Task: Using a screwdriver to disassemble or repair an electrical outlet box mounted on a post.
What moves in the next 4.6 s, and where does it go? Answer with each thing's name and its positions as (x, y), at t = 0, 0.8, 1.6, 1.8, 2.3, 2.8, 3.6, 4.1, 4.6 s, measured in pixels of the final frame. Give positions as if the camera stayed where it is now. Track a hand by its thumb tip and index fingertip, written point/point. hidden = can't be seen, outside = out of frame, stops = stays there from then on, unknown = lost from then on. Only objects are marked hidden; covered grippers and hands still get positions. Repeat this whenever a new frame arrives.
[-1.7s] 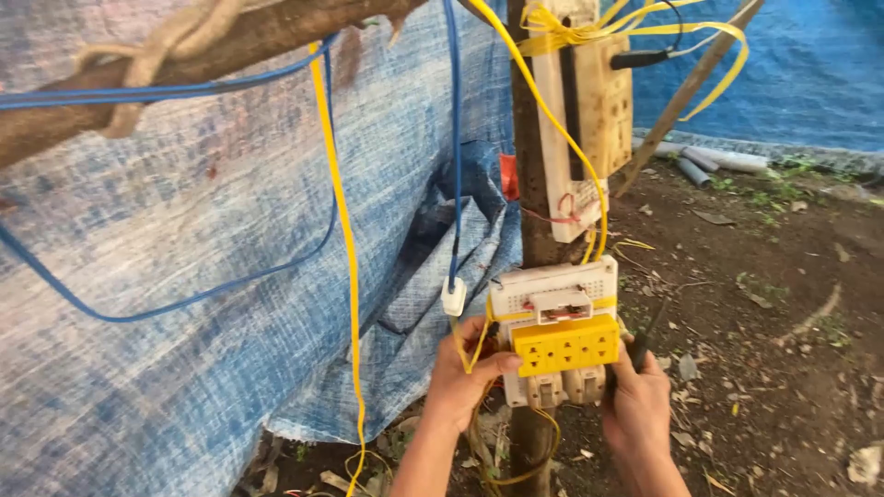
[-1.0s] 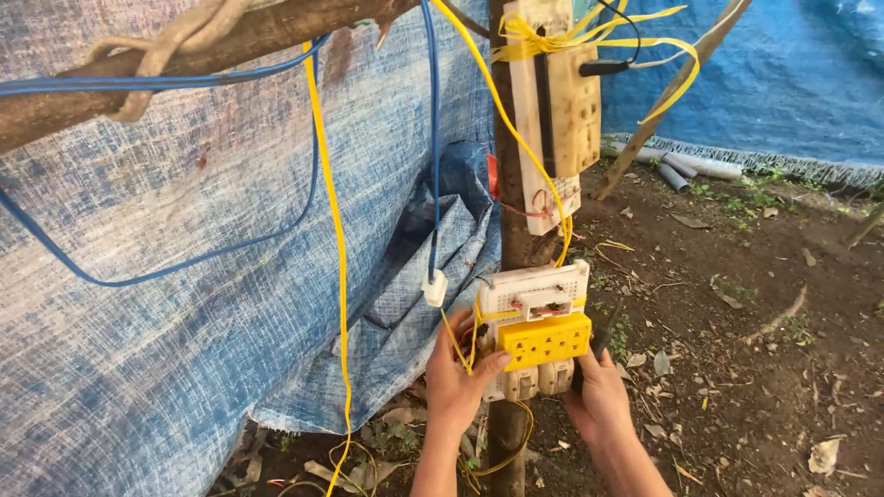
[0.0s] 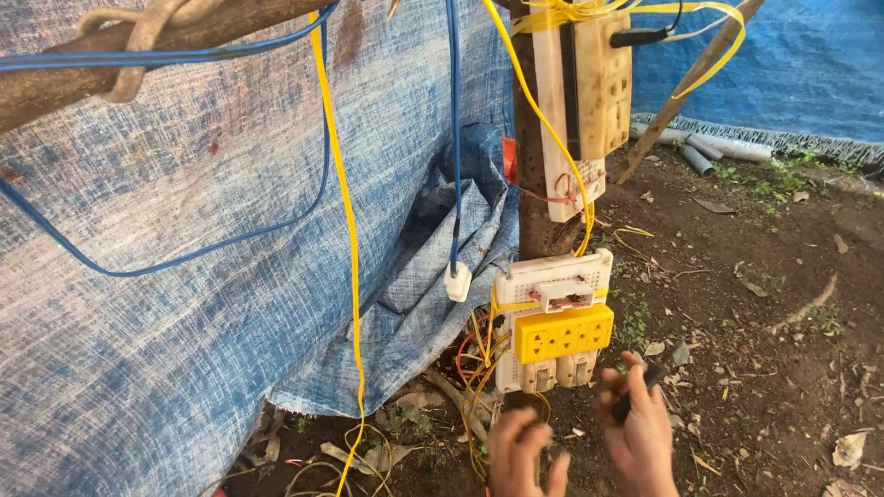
black screwdriver: (635, 393) (657, 412) (640, 366) (639, 366) (645, 361) (648, 359) (644, 353) (646, 355) (633, 354)
left hand: (566, 454)/(545, 431) (568, 371)/(511, 341) (568, 373)/(516, 338) (567, 376)/(514, 342) (568, 374)/(511, 339) (571, 374)/(507, 341) (568, 376)/(509, 341) (568, 374)/(508, 341) (569, 373)/(519, 341)
right hand: (637, 370)/(623, 357) (652, 430)/(647, 383) (657, 396)/(650, 355) (652, 394)/(646, 357) (653, 384)/(637, 341) (695, 396)/(631, 342) (640, 372)/(628, 346) (675, 404)/(631, 336) (667, 394)/(646, 342)

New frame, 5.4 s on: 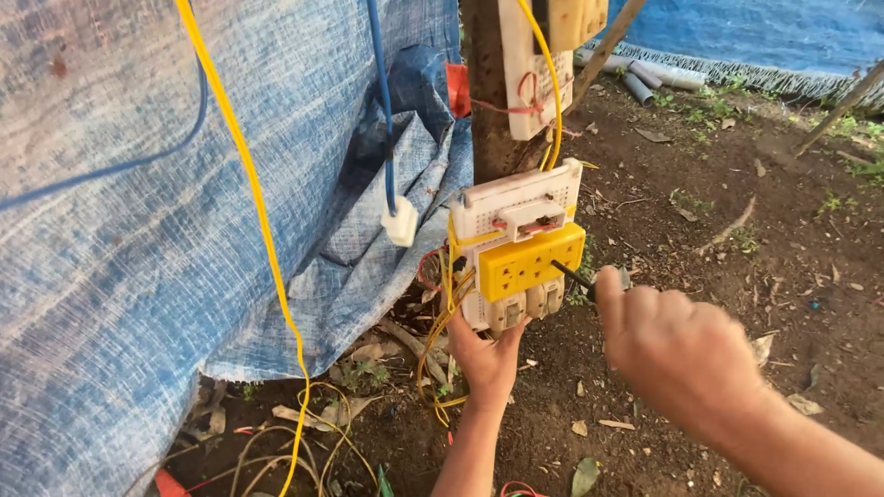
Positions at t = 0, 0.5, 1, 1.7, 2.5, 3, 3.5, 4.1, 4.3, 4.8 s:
black screwdriver: (593, 293) (608, 295) (582, 306) (576, 303) (563, 310) (562, 305) (580, 360) stops
left hand: (528, 312)/(478, 285) (528, 312)/(472, 284) (523, 314)/(458, 277) (518, 318)/(451, 278) (518, 320)/(456, 278) (509, 329)/(451, 280) (516, 317)/(457, 281) (518, 316)/(473, 292) stops
right hand: (638, 318)/(605, 268) (609, 318)/(597, 312) (586, 328)/(576, 286) (582, 323)/(575, 294) (564, 342)/(569, 281) (560, 321)/(583, 306) (589, 384)/(595, 368) (584, 389)/(581, 344) stops

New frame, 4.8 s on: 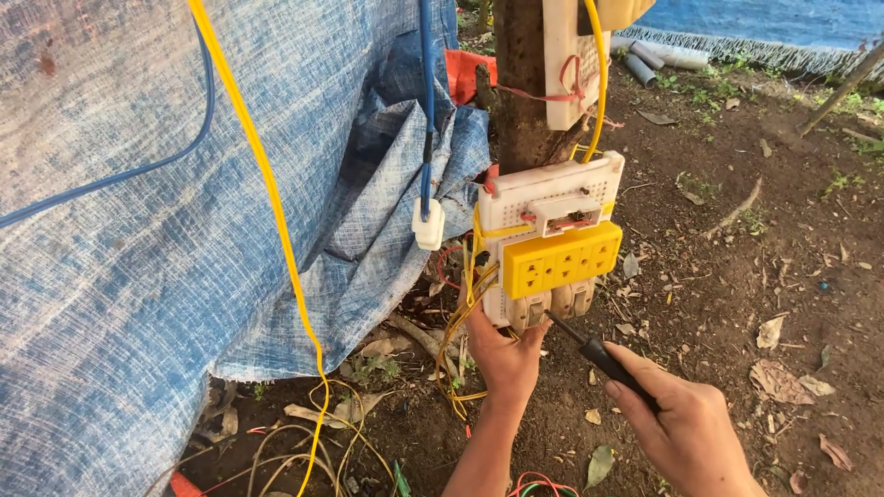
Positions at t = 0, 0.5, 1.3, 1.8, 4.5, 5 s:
black screwdriver: (605, 360) (604, 360) (595, 344) (584, 343) hidden hidden
left hand: (547, 319)/(497, 291) (548, 313)/(489, 287) (545, 321)/(479, 276) (546, 315)/(487, 276) unknown
right hand: (613, 392)/(611, 346) (610, 389)/(606, 342) (590, 368)/(571, 327) (583, 375)/(580, 315) unknown

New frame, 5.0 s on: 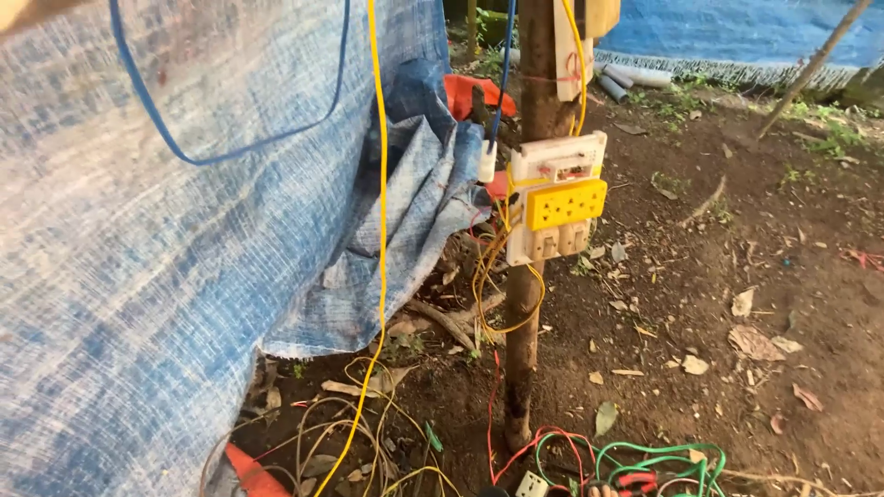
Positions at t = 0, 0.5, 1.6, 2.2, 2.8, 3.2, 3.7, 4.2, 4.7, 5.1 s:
white electrical board with yellow socket: (557, 199) (557, 199) (557, 199) (557, 199) (534, 229) (527, 233) (534, 220) (541, 209) (545, 201) (549, 199)
black screwdriver: hidden (632, 378) (607, 234) (600, 232) (558, 237) (665, 266) (604, 243) (600, 220) stops

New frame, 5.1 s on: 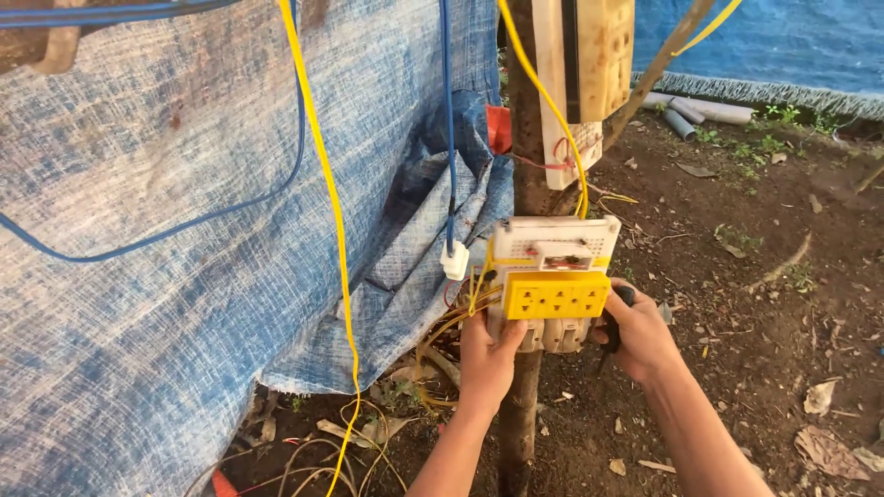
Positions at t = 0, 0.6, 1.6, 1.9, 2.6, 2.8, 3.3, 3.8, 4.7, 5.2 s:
black screwdriver: (615, 324) (629, 270) (622, 259) (622, 252) (623, 257) (622, 265) (623, 255) (621, 264) (630, 251) (623, 261)
left hand: (527, 320)/(523, 312) (519, 322)/(510, 300) (522, 322)/(508, 299) (531, 315)/(525, 305) (475, 360)/(484, 345) (475, 286)/(474, 269) (500, 270)/(487, 251) (500, 259)/(491, 238) (522, 262)/(505, 240) (511, 264)/(479, 231)
right hand: (596, 288)/(589, 294) (610, 218)/(591, 250) (590, 258)/(582, 256) (593, 248)/(597, 261) (593, 243)/(588, 244) (580, 237)/(579, 242) (581, 229)/(583, 236) (616, 195)/(590, 235) (600, 208)/(592, 220) (604, 211)/(592, 221)

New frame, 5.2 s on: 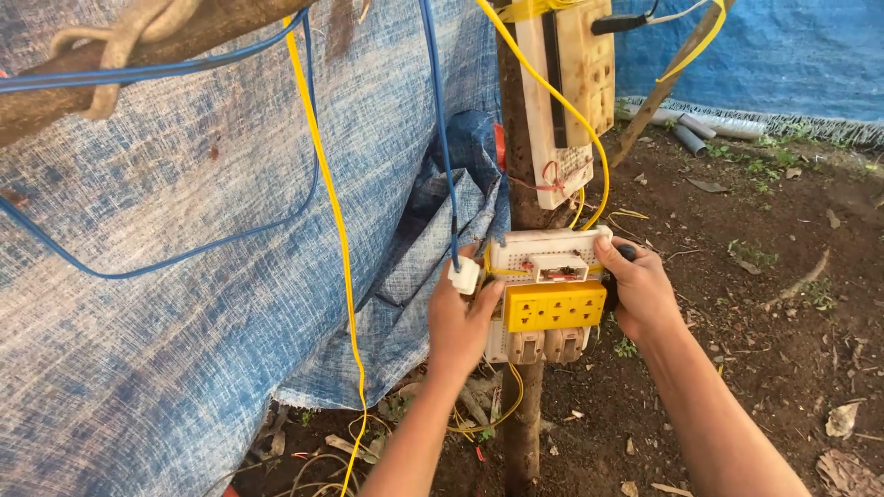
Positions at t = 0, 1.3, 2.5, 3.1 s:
black screwdriver: (615, 280) (606, 269) (612, 263) (640, 306)
left hand: (504, 284)/(475, 252) (509, 291)/(480, 258) (558, 323)/(476, 246) (559, 322)/(474, 246)
right hand: (594, 232)/(585, 241) (559, 270)/(558, 262) (560, 257)/(562, 250) (605, 282)/(600, 274)

